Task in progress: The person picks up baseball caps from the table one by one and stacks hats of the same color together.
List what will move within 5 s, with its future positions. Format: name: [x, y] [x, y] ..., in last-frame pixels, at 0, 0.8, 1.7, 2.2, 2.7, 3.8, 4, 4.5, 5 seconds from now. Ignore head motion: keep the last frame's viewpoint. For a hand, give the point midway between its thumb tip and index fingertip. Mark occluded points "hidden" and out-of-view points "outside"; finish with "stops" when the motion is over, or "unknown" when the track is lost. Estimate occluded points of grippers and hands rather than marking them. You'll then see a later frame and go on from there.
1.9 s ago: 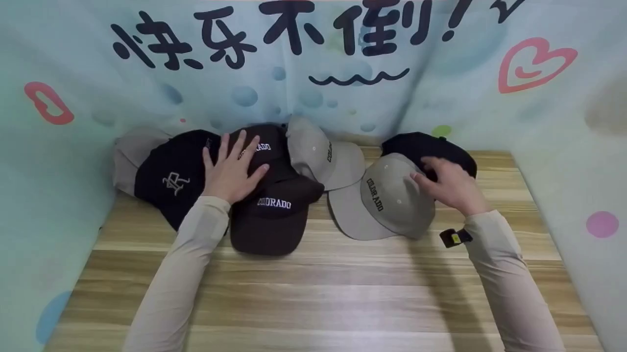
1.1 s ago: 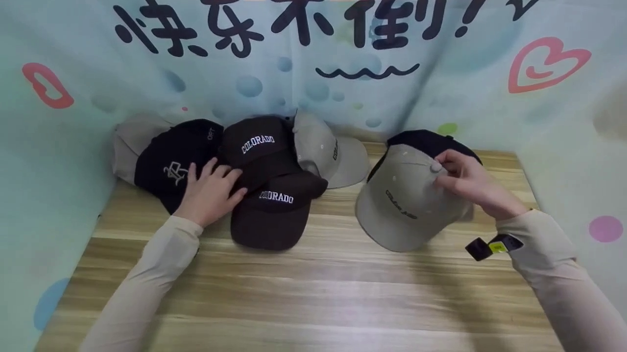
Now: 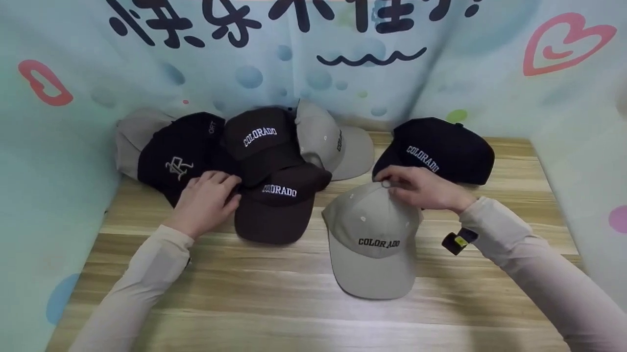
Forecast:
gray COLORADO cap: [331, 144] [331, 144] [335, 143] [336, 139] [335, 114] [374, 232] [379, 241] [373, 247] [373, 247]
left hand: [238, 181] [289, 144] [305, 115] [312, 100] [335, 68] [389, 191] [399, 204] [391, 195] [385, 189]
right hand: [381, 179] [417, 193] [436, 209] [433, 210] [434, 213] [435, 224] [436, 227] [430, 231] [421, 231]

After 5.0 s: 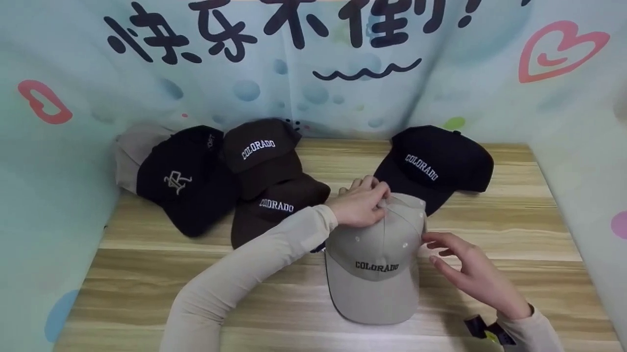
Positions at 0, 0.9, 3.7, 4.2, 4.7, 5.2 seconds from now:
gray COLORADO cap: [374, 258] [362, 253] stops
gray cap with black R logo: [135, 153] [135, 153] [135, 156] [122, 131] [115, 102] [145, 103]
left hand: [385, 199] [339, 180] [121, 125] [96, 97] [69, 53] [113, 40]
right hand: [423, 241] [380, 244] [392, 266] stops

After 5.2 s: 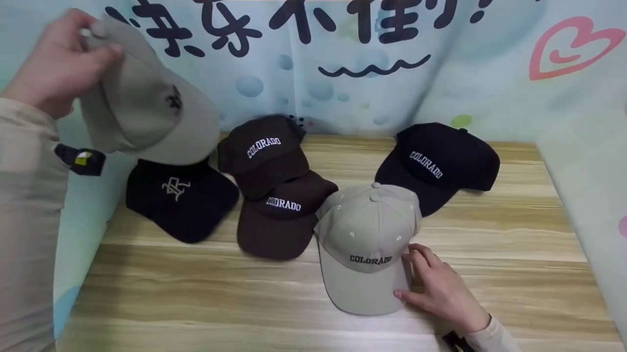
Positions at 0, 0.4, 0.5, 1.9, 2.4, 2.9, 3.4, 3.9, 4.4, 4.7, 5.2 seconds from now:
gray COLORADO cap: [367, 251] [367, 251] [367, 251] [367, 251] [367, 251] [367, 251] [428, 201] [406, 196] [415, 194] stops
gray cap with black R logo: [149, 101] [200, 145] [219, 167] [368, 276] [366, 273] [372, 272] [392, 268] [411, 261] [420, 259] stops
left hand: [114, 34] [187, 98] [203, 121] [382, 227] [380, 209] [390, 205] [393, 202] [322, 192] [297, 173] [291, 161] [257, 119]
right hand: [398, 265] [398, 265] [398, 264] [420, 254] [395, 279] [376, 272] [388, 263] [405, 255] [418, 254] [419, 253] [393, 274]

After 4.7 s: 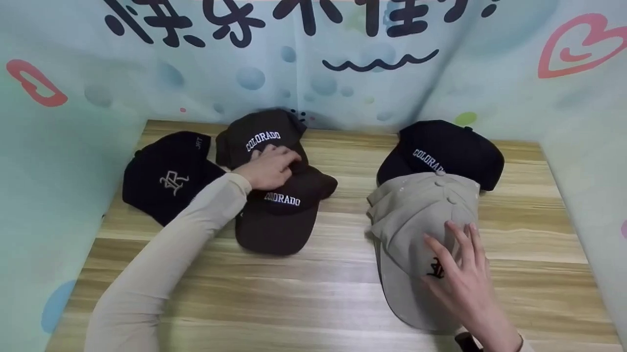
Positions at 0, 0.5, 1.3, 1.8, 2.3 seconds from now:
brown COLORADO cap: [261, 138] [261, 138] [268, 145] [282, 156] hidden
left hand: [293, 156] [258, 113] [247, 96] [265, 95] unknown
right hand: [422, 252] [396, 273] [371, 278] [366, 278] unknown

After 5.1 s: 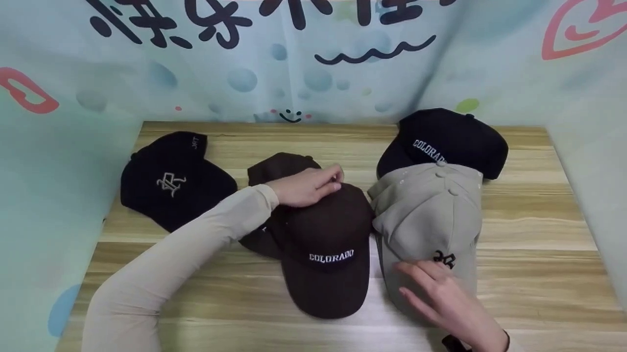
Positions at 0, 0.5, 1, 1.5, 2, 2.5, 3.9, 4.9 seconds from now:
brown COLORADO cap: [325, 250] [322, 246] [322, 246] [322, 246] [316, 239] [318, 230] hidden [338, 179]
brown COLORADO cap: [273, 181] [269, 203] [276, 183] [260, 145] [252, 152] [242, 128] [317, 250] [322, 248]
left hand: [338, 177] [310, 164] [292, 144] [265, 98] [255, 110] [242, 84] [343, 196] [347, 225]
right hand: [395, 270] [394, 271] [392, 272] [392, 258] [333, 277] [331, 270] [381, 264] [383, 263]

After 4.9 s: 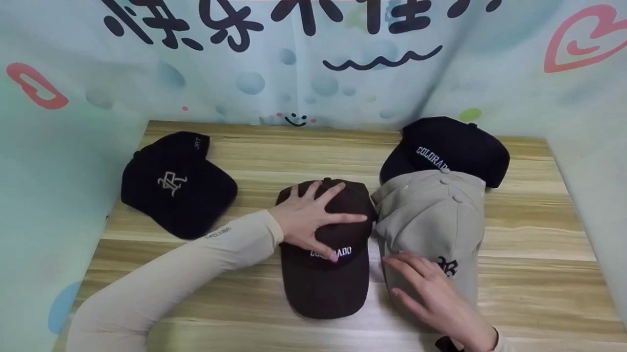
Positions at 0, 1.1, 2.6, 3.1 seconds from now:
left hand: [351, 229] [321, 196] [207, 197] unknown
right hand: [386, 267] [440, 151] [449, 90] unknown

